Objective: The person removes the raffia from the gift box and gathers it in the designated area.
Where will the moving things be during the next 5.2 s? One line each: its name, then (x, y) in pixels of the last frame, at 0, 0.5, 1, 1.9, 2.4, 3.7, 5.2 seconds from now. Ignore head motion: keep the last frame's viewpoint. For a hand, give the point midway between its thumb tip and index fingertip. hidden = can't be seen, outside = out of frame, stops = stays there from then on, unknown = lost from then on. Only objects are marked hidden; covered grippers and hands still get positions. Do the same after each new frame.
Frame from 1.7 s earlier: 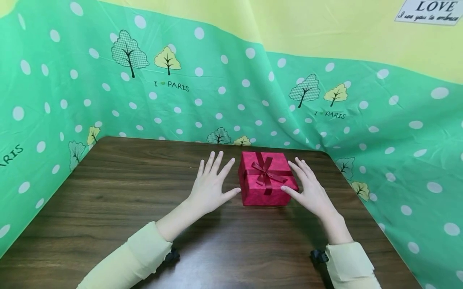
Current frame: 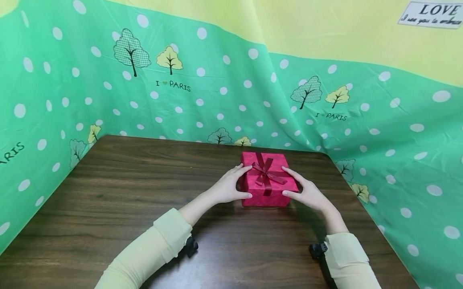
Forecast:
red gift box lid with ribbon bow: (267, 172) (266, 171) (266, 170) (269, 165) (275, 161) (290, 151) (318, 139)
right hand: (291, 180) (290, 179) (291, 179) (295, 173) (301, 169) (328, 162) (356, 149)

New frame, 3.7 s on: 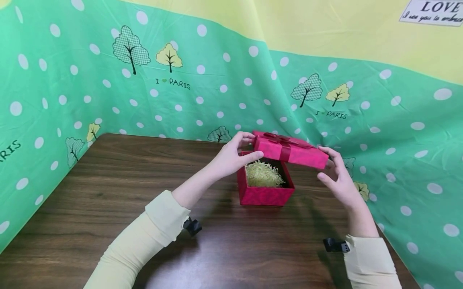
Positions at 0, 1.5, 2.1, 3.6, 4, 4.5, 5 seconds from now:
red gift box lid with ribbon bow: (289, 149) (318, 137) (315, 147) (329, 175) (332, 183) (335, 191) (334, 196)
left hand: (266, 145) (287, 145) (288, 154) (307, 184) (312, 190) (317, 198) (318, 205)
right hand: (328, 160) (356, 147) (356, 154) (373, 173) (371, 180) (372, 186) (371, 191)

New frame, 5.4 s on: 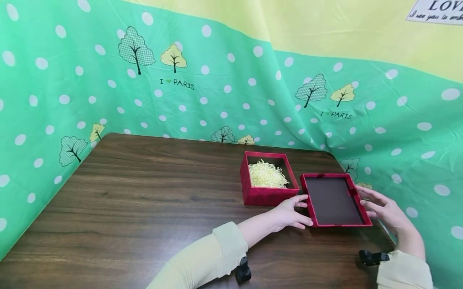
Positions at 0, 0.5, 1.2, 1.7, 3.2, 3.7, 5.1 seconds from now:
red gift box lid with ribbon bow: (335, 200) (329, 205) (327, 206) stops
left hand: (320, 211) (317, 217) (316, 217) (319, 216) (298, 174) (288, 165) (277, 161)
right hand: (367, 194) (358, 199) (352, 200) (353, 193) (343, 169) (330, 170) (298, 176)

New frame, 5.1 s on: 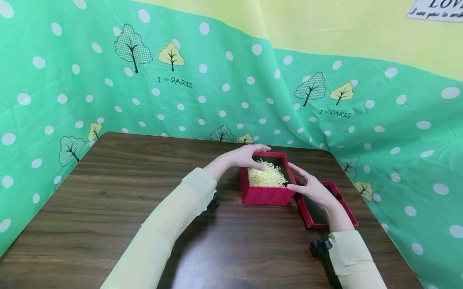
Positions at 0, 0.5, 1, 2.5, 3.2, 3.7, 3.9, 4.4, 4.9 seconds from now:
pale yellow raffia bunch: (266, 175) (266, 175) (266, 175) (268, 175) (270, 172) (272, 168) (273, 164) (272, 157) (266, 152)
left hand: (276, 160) (276, 171) (274, 173) (271, 172) (275, 164) (277, 155) (277, 151) (276, 139) (271, 133)

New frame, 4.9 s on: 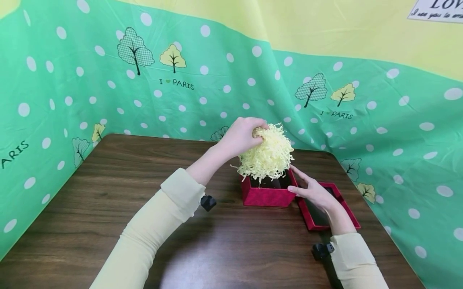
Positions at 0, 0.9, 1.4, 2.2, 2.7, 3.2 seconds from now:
pale yellow raffia bunch: (265, 153) (243, 149) (225, 150) (193, 160) (183, 168) (181, 172)
left hand: (272, 134) (246, 129) (226, 132) (196, 143) (186, 152) (185, 158)

